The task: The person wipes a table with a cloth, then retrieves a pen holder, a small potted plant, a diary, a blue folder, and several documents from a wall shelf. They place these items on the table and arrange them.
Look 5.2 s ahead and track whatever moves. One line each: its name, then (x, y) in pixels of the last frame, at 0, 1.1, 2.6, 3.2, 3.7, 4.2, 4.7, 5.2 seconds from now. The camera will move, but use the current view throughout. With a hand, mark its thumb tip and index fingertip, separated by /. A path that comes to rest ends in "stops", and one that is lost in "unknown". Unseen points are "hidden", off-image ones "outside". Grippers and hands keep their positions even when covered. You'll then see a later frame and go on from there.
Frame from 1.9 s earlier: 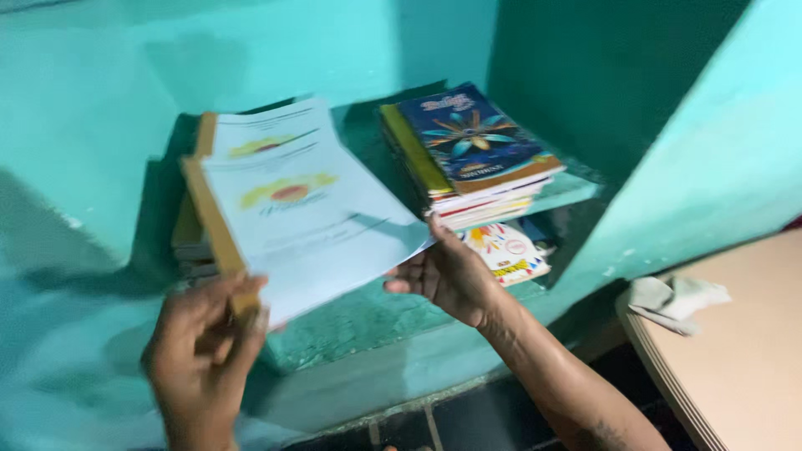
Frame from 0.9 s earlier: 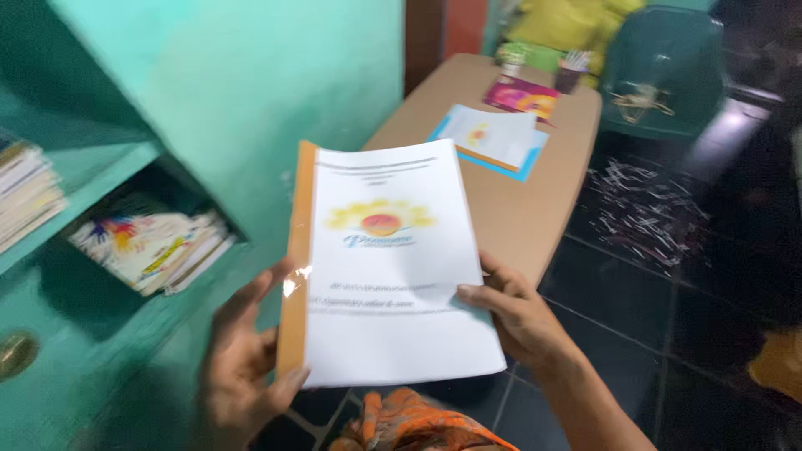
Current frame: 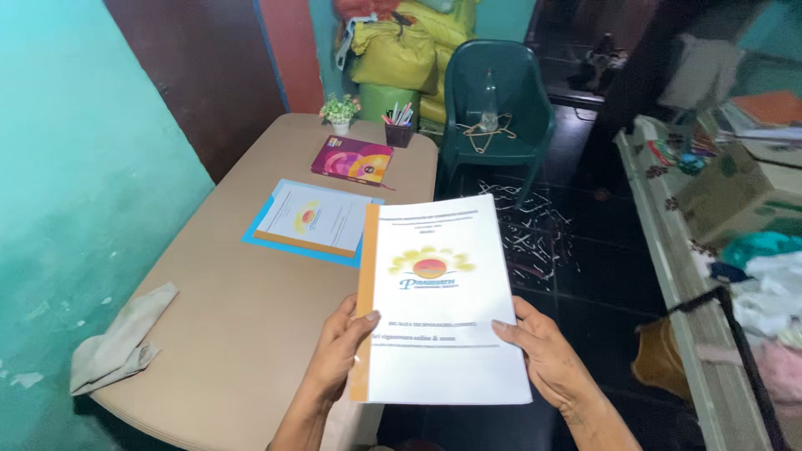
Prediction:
white booklet with orange spine and sun logo (Big Data): (436, 298) (384, 213) (337, 172) (338, 172) stops
left hand: (376, 315)/(382, 295) (356, 282)/(346, 280) (339, 240)/(322, 241) (341, 241)/(327, 246) (339, 242)/(327, 247) (341, 244)/(327, 247) (338, 246)/(325, 246) (335, 246)/(321, 249)
right hand: (494, 321)/(486, 301) (409, 230)/(393, 231) (375, 202)/(370, 195) (374, 202)/(369, 194) (375, 200)/(368, 195) (381, 205)/(372, 194) (380, 204)/(370, 194) (374, 209)/(365, 199)

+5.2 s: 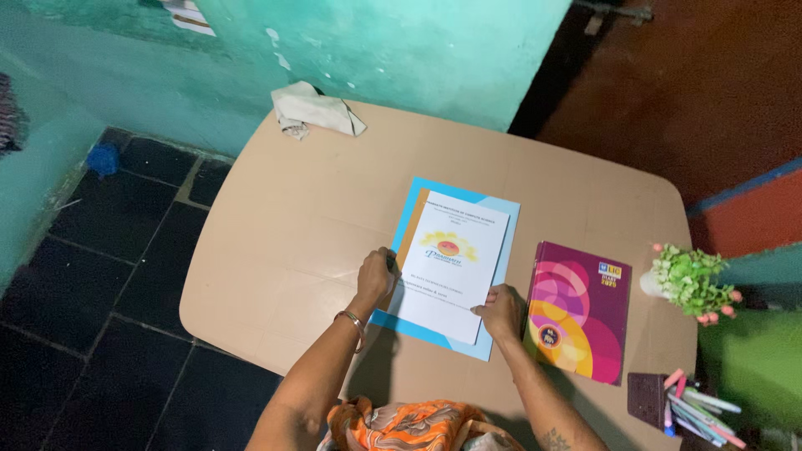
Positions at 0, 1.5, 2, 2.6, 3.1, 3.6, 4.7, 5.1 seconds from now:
white booklet with orange spine and sun logo (Big Data): (449, 264) (433, 213) stops
left hand: (396, 271)/(390, 256) (94, 321)/(89, 296) outside outside outside outside outside outside
right hand: (473, 309)/(488, 294) (134, 289)/(142, 263) (92, 179)/(89, 164) outside/(2, 37) outside outside outside outside

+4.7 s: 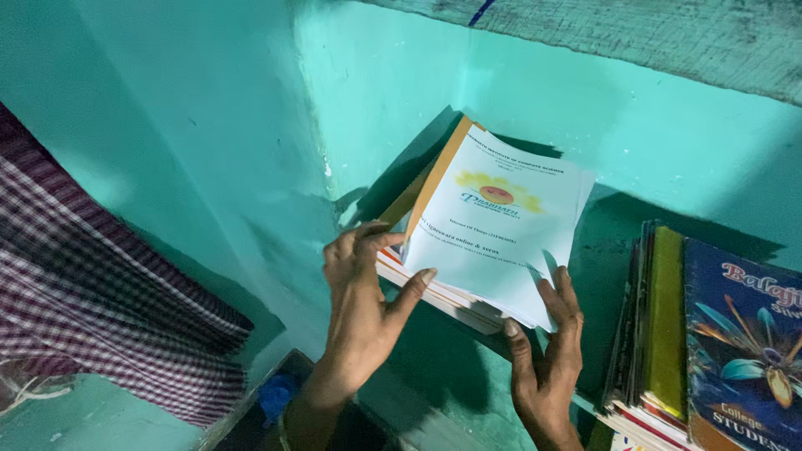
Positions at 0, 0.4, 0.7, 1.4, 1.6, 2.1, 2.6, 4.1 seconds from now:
white booklet with orange spine and sun logo (Internet of Things): (495, 218) (492, 222) (490, 278) outside outside hidden hidden hidden
left hand: (428, 277)/(395, 238) (419, 256)/(417, 230) (385, 316)/(378, 282) outside outside unknown
right hand: (511, 323)/(542, 287) (542, 345)/(571, 302) (587, 361)/(543, 333) outside outside unknown

